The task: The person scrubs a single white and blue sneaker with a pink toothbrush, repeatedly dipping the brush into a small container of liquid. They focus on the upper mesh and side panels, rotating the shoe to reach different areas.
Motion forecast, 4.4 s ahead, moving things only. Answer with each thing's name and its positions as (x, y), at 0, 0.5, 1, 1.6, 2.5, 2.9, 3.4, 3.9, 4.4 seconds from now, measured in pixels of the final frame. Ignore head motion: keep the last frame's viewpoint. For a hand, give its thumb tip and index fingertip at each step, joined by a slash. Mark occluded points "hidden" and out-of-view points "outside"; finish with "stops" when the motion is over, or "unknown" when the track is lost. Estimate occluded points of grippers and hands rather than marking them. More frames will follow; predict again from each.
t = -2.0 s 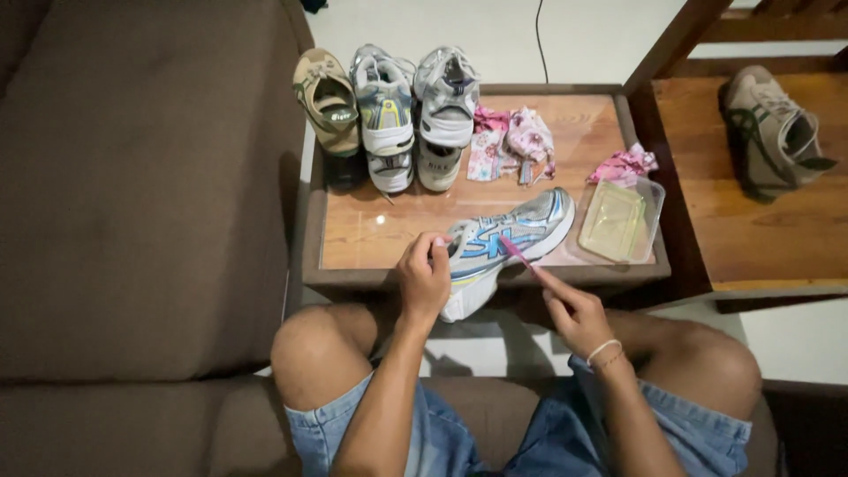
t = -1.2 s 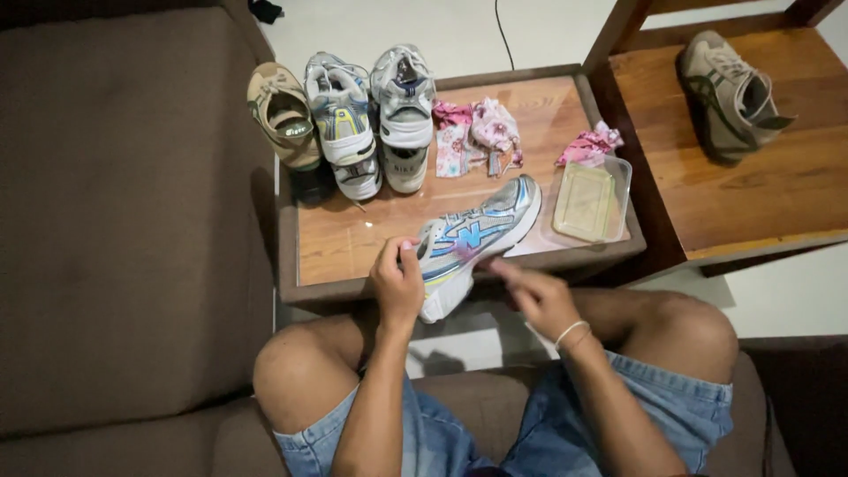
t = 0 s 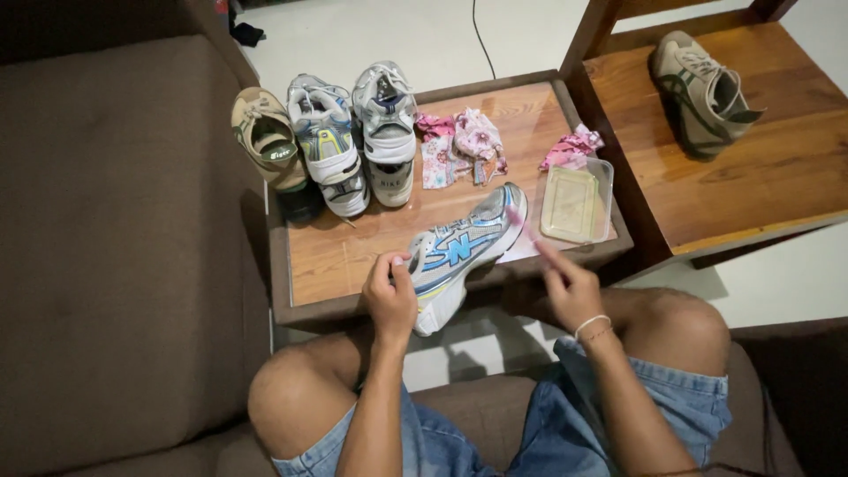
pink toothbrush: (529, 231) (468, 276) (490, 244) (477, 260) (469, 274) (509, 254) (583, 225) (537, 224) (476, 266)
right hand: (539, 273)/(528, 249) (503, 294)/(487, 274) (507, 283)/(493, 262) (498, 285)/(483, 263) (505, 293)/(488, 270) (535, 275)/(525, 260) (587, 253)/(585, 229) (552, 268)/(538, 238) (514, 295)/(496, 273)

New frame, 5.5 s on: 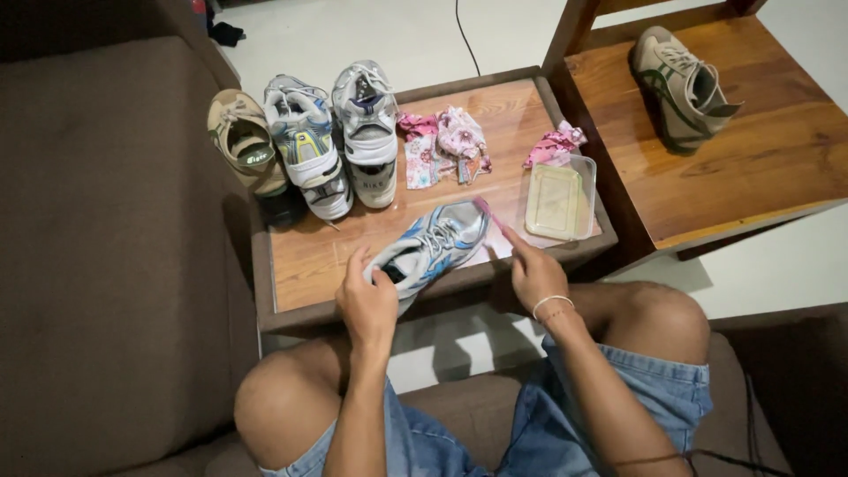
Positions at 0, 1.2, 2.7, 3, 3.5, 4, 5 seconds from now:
pink toothbrush: (497, 223) (459, 271) (450, 242) (453, 246) (418, 292) (483, 246) (574, 212)
left hand: (374, 271)/(367, 244) (391, 288)/(392, 254) (380, 292)/(359, 263) (385, 290)/(360, 262) (391, 291)/(359, 262) (407, 299)/(385, 261) (406, 303)/(415, 280)
right hand: (516, 264)/(502, 231) (500, 287)/(480, 267) (479, 288)/(458, 265) (483, 288)/(461, 264) (459, 306)/(435, 289) (502, 269)/(490, 250) (578, 239)/(580, 213)

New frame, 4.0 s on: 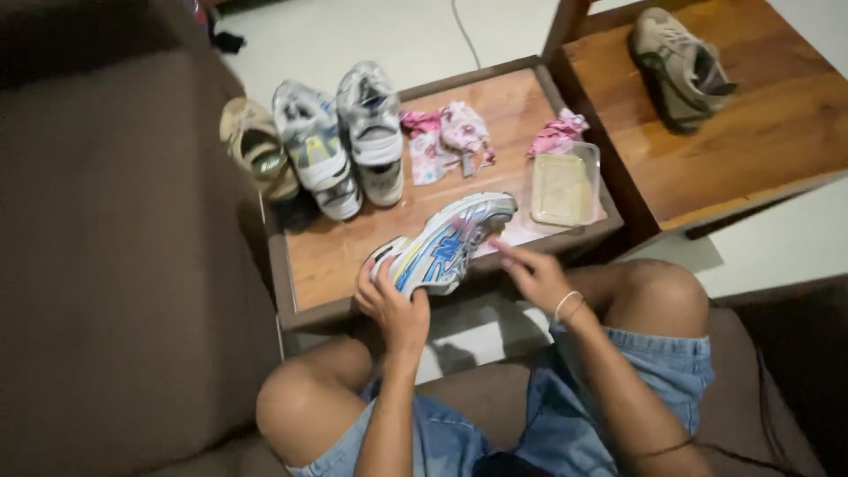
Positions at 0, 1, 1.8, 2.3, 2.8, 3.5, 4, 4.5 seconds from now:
white and blue sneaker: (444, 244) (444, 236) (426, 244) (426, 246) (429, 240) (452, 220) (445, 203) (442, 216)
pink toothbrush: (486, 237) (577, 198) (435, 260) (426, 264) (475, 230) (577, 183) (542, 184) (515, 181)
left hand: (413, 293)/(389, 256) (412, 298)/(420, 274) (404, 294)/(366, 271) (413, 297)/(361, 271) (400, 291)/(381, 270) (412, 267)/(406, 222) (434, 245)/(415, 241) (422, 218)/(392, 218)
right hand: (506, 259)/(493, 240) (581, 225)/(584, 199) (460, 296)/(438, 273) (462, 292)/(440, 268) (494, 271)/(481, 251) (586, 222)/(581, 194) (561, 219)/(550, 191) (541, 210)/(524, 187)

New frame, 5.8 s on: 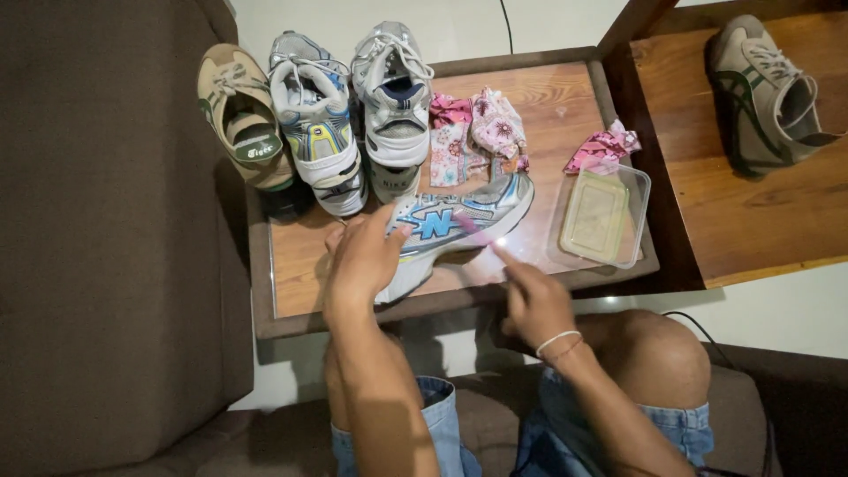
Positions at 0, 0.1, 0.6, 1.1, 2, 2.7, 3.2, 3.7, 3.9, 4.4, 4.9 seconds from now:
white and blue sneaker: (448, 231) (450, 231) (452, 234) (458, 238) (461, 242) (467, 249) (480, 268) (478, 258) (472, 247) (472, 245) (490, 251)
pink toothbrush: (484, 236) (486, 236) (494, 226) (490, 255) (545, 231) (546, 246) (639, 231) (562, 230) (533, 238) (517, 238) (523, 225)
left hand: (407, 230)/(398, 208) (410, 238)/(398, 207) (413, 252)/(397, 205) (419, 254)/(405, 208) (421, 256)/(411, 211) (432, 274)/(416, 222) (440, 275)/(431, 243) (424, 264)/(442, 233) (418, 255)/(433, 219) (426, 254)/(428, 233) (467, 265)/(471, 268)
right hand: (510, 282)/(495, 250) (510, 283)/(496, 249) (513, 274)/(500, 249) (531, 293)/(516, 270) (561, 277)/(550, 250) (582, 273)/(572, 248) (645, 275)/(641, 239) (579, 282)/(566, 248) (564, 278)/(549, 247) (552, 276)/(538, 243) (542, 269)/(531, 234)

